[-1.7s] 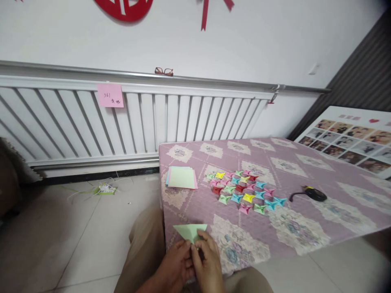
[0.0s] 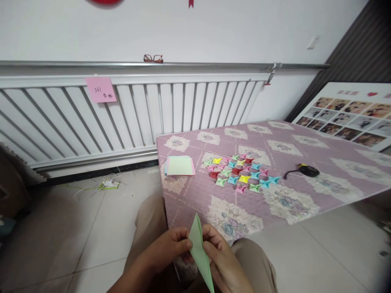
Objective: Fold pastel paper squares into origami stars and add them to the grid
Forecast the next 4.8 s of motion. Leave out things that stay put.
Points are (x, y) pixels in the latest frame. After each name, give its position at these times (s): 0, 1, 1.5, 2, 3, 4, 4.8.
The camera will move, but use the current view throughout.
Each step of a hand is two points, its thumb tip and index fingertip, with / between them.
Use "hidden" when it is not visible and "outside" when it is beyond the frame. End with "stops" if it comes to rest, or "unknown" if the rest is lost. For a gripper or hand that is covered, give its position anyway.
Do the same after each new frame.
light green folded origami paper: (199, 249) (195, 251) (195, 251) (195, 252) (193, 249) stops
left hand: (196, 243)/(195, 248) (191, 245)/(192, 249) (190, 245)/(192, 249) (190, 245)/(190, 249) (188, 241)/(190, 245) (187, 247)/(187, 248) (187, 245)/(188, 246)
right hand: (204, 243)/(201, 239) (200, 243)/(200, 239) (200, 244)/(199, 239) (198, 244)/(199, 239) (201, 237)/(199, 239) (196, 243)/(199, 246) (197, 238)/(196, 241)

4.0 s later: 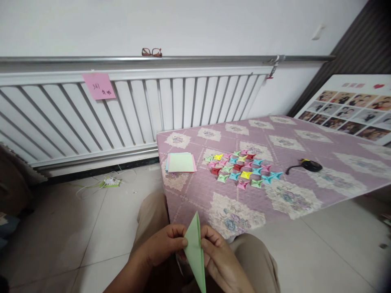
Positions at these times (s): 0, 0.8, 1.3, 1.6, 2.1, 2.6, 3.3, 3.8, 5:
light green folded origami paper: (194, 248) (194, 246) (195, 226) (194, 228) (192, 222) stops
left hand: (190, 243)/(190, 245) (190, 242)/(191, 242) (194, 237)/(195, 235) (198, 237)/(200, 243) (198, 228)/(201, 236) (196, 225)/(198, 231) (195, 226)/(195, 237) (194, 224)/(196, 233) (196, 225)/(196, 226)
right hand: (199, 239)/(202, 242) (200, 234)/(199, 237) (197, 230)/(196, 234) (199, 232)/(196, 234) (207, 231)/(203, 222) (209, 231)/(205, 224) (207, 230)/(204, 220) (205, 230)/(203, 228) (201, 229)/(200, 234)

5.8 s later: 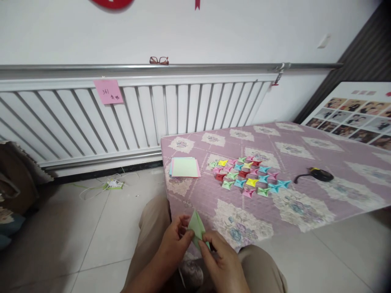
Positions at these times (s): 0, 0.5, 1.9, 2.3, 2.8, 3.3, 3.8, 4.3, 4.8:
light green folded origami paper: (197, 227) (197, 226) (200, 235) (200, 240) (203, 237) (201, 249) (205, 255) (208, 250) (210, 232)
left hand: (193, 232)/(193, 221) (195, 232)/(197, 235) (192, 226)/(196, 232) (195, 228)/(197, 236) (194, 233)/(203, 222) (183, 248)/(200, 256) (193, 258)/(193, 259) (197, 259)/(196, 256) (201, 241)/(204, 242)
right hand: (201, 240)/(201, 247) (200, 242)/(195, 237) (213, 240)/(209, 246) (210, 237)/(204, 240) (210, 245)/(206, 250) (211, 252)/(206, 257) (218, 261)/(207, 262) (223, 262)/(212, 262) (209, 241)/(206, 246)

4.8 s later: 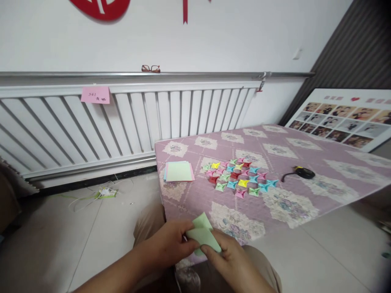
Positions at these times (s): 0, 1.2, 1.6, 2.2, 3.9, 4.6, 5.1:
left hand: (195, 244)/(198, 245) (211, 249)/(206, 249) (209, 250)/(207, 255) (206, 249)/(205, 256) (204, 248)/(202, 257) (197, 246)/(197, 259) (203, 247)/(201, 248)
right hand: (203, 244)/(201, 249) (205, 231)/(206, 238) (209, 226)/(211, 239) (208, 225)/(211, 237) (202, 228)/(203, 233) (205, 221)/(207, 231) (201, 222)/(208, 233)

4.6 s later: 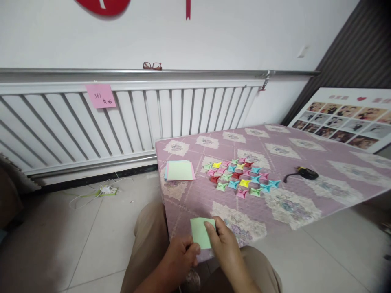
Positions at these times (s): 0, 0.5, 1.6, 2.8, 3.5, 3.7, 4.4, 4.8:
light green folded origami paper: (202, 233) (201, 235) (193, 229) (199, 226) (201, 226) (205, 224) (203, 220) (201, 224)
left hand: (198, 246)/(198, 259) (204, 247)/(202, 249) (201, 245)/(194, 249) (198, 238)/(194, 244) (183, 219)/(184, 230) (180, 223)/(184, 220) (200, 227)/(196, 229) (196, 231)/(194, 232)
right hand: (206, 222)/(208, 232) (202, 222)/(209, 234) (203, 233)/(208, 247) (196, 242)/(197, 252) (197, 239)/(202, 254) (201, 233)/(206, 249) (200, 227)/(205, 240) (212, 231)/(211, 234)

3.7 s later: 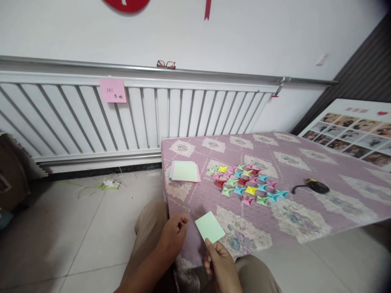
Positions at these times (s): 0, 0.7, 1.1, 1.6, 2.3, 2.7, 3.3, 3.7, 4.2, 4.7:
left hand: (185, 224)/(189, 222) (204, 231)/(200, 232) (199, 234)/(197, 234) (198, 240)/(205, 236) (207, 272)/(210, 239) (207, 281)/(209, 241) unknown
right hand: (206, 237)/(209, 254) (205, 231)/(209, 245) (217, 236)/(215, 239) (219, 232)/(214, 230) (217, 230)/(216, 233) (208, 222)/(206, 210) (207, 221)/(205, 211) (209, 220)/(207, 215) (210, 221)/(208, 220) (209, 220)/(207, 217)

